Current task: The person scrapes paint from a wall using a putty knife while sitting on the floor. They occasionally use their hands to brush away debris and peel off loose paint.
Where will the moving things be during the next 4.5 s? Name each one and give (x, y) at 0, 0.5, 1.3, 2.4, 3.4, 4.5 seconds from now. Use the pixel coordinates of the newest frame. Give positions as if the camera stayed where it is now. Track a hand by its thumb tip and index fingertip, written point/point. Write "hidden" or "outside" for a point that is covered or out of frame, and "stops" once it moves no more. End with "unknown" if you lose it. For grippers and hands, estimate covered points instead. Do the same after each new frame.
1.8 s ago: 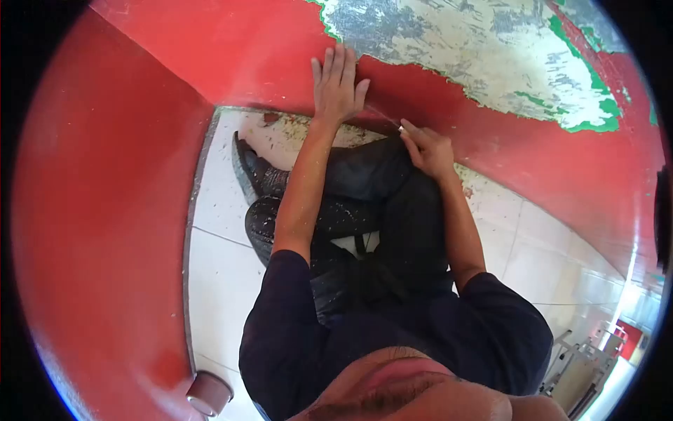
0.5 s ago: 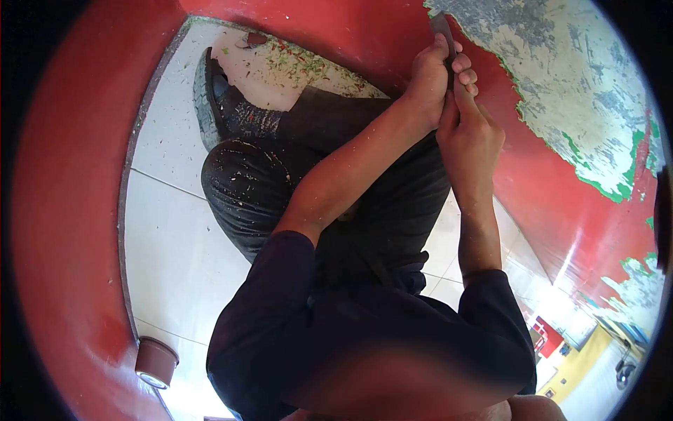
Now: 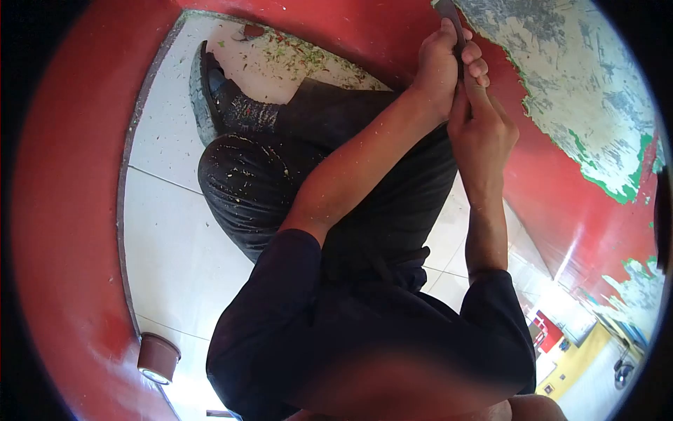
left hand: (441, 21)/(468, 38) (442, 23)/(466, 42) (443, 14)/(460, 31) (438, 17)/(458, 40) (447, 17)/(475, 46) (447, 4)/(481, 41)
right hand: (466, 90)/(464, 71) (463, 88)/(461, 73) (461, 86)/(461, 72) (466, 89)/(467, 71) (471, 85)/(474, 60) (464, 78)/(467, 52)

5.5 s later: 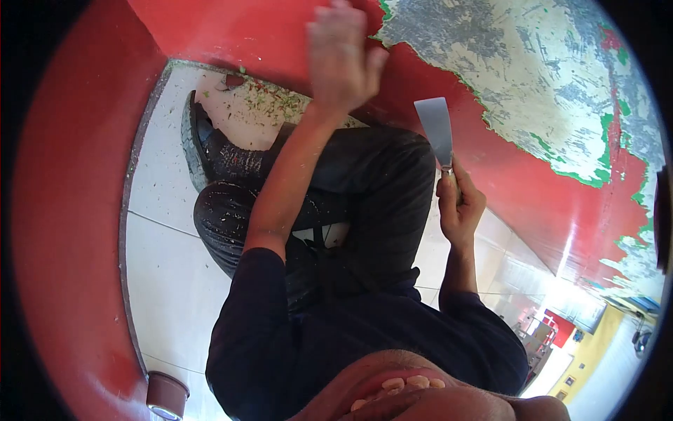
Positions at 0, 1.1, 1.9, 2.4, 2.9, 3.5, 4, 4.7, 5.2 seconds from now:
metal putty knife with wooden handle: (444, 158) (474, 127) (539, 177) (557, 200) (490, 117) (403, 66) (400, 72) (410, 69) (410, 71)
left hand: (391, 51)/(366, 15) (425, 48)/(440, 9) unknown
right hand: (447, 180)/(451, 155) (463, 159)/(476, 128) (524, 195)/(541, 173) (541, 212)/(556, 193) (484, 149)/(506, 111) (412, 99)/(410, 66) (408, 100)/(403, 68) (412, 99)/(408, 63) (415, 99)/(412, 65)

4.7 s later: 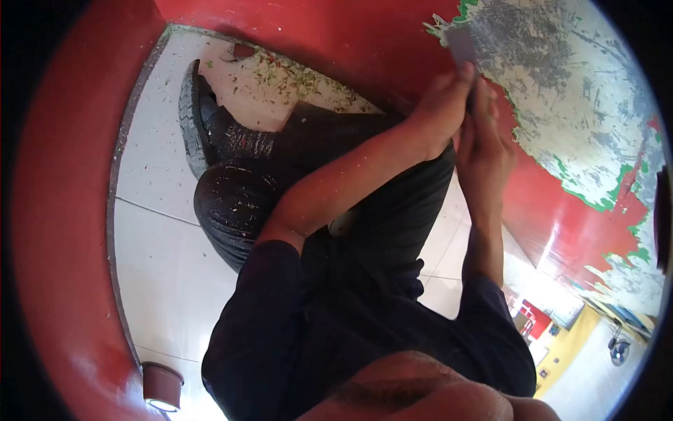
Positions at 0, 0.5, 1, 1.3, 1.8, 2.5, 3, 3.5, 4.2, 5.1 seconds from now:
metal putty knife with wooden handle: (470, 78) (471, 81) (473, 81) (458, 65) (463, 70) (479, 81) (484, 81) (493, 83) (474, 63) (489, 74)
left hand: (463, 63)/(489, 93) (465, 64)/(491, 94) (465, 65)/(490, 95) (451, 55)/(481, 86) (457, 46)/(487, 81) (472, 55)/(493, 85) (479, 58)/(499, 90) (495, 57)/(511, 90) (478, 39)/(495, 66) (488, 49)/(503, 75)
right hand: (468, 110)/(475, 75) (472, 112)/(480, 79) (468, 114)/(479, 81) (459, 106)/(465, 73) (464, 105)/(470, 69) (477, 112)/(484, 78) (477, 107)/(492, 74) (484, 103)/(496, 66) (480, 90)/(491, 55) (493, 104)/(501, 70)

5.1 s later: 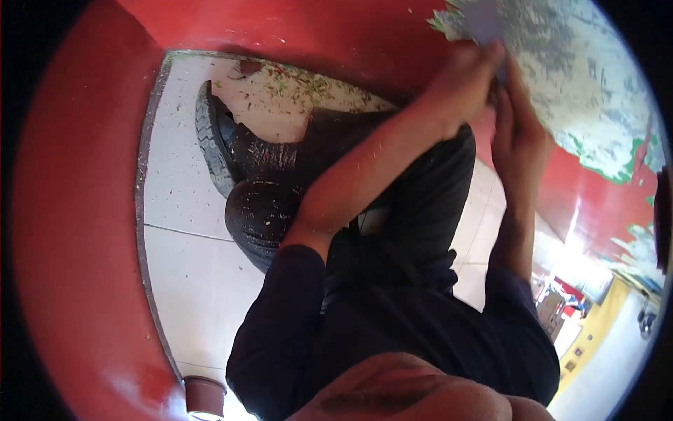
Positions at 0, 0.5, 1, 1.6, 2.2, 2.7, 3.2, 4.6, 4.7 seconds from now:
metal putty knife with wooden handle: (497, 65) (505, 82) (487, 78) (477, 73) (479, 85) (458, 65) (485, 81) (509, 95) (516, 111)
left hand: (493, 41)/(510, 63) (500, 56)/(513, 84) (484, 55)/(514, 84) (472, 50)/(503, 74) (473, 61)/(500, 85) (485, 49)/(502, 74) (479, 52)/(507, 79) (521, 69)/(526, 77) (520, 67)/(502, 38)
right hand: (505, 95)/(508, 60) (500, 105)/(511, 73) (489, 105)/(489, 74) (485, 106)/(484, 78) (493, 111)/(491, 90) (489, 102)/(486, 83) (493, 111)/(493, 81) (503, 122)/(515, 86) (510, 137)/(518, 98)

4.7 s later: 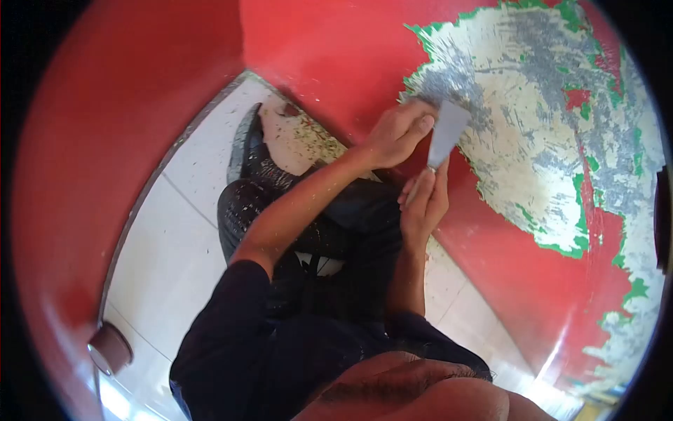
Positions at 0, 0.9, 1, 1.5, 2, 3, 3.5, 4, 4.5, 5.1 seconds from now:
metal putty knife with wooden handle: (436, 156) (409, 146) (427, 121) (433, 188) (438, 163) (431, 79) (425, 69) (422, 84) (421, 85) (439, 84)
left hand: (433, 118)/(437, 108) (219, 272)/(211, 258) (219, 267)/(210, 253) (204, 255)/(204, 248) (431, 113)/(438, 126) (435, 55)/(446, 86) (429, 46)/(442, 76) (432, 56)/(440, 82) (425, 60)/(430, 79) (450, 63)/(446, 80)
right hand: (427, 173)/(443, 149) (405, 171)/(400, 148) (422, 139)/(415, 123) (429, 203)/(421, 183) (429, 171)/(429, 158) (418, 103)/(436, 86) (414, 96)/(427, 81) (412, 94)/(433, 81) (407, 109)/(423, 96) (426, 97)/(445, 84)

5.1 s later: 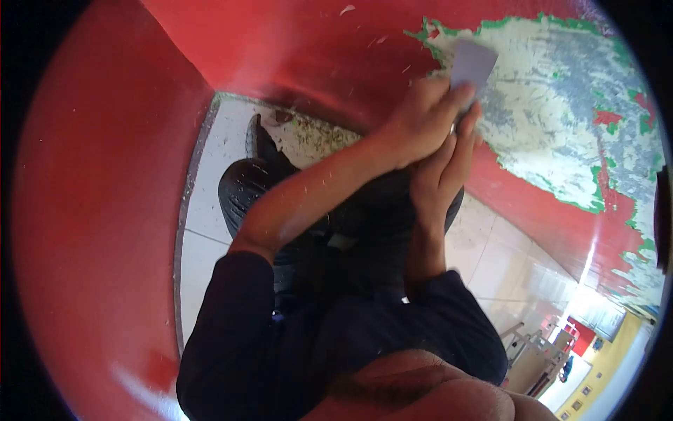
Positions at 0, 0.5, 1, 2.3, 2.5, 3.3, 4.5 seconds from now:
metal putty knife with wooden handle: (461, 107) (453, 85) (455, 104) (460, 107) (463, 98) (476, 100) (494, 91)
left hand: (471, 80)/(466, 98) (459, 59)/(468, 88) (458, 84)/(462, 105) (467, 84)/(473, 114) (470, 74)/(475, 101) (490, 76)/(492, 105) (510, 63)/(507, 94)
right hand: (450, 129)/(466, 102) (438, 115)/(456, 84) (446, 126)/(468, 98) (454, 131)/(474, 103) (452, 130)/(470, 100) (460, 127)/(466, 104) (474, 119)/(490, 90)

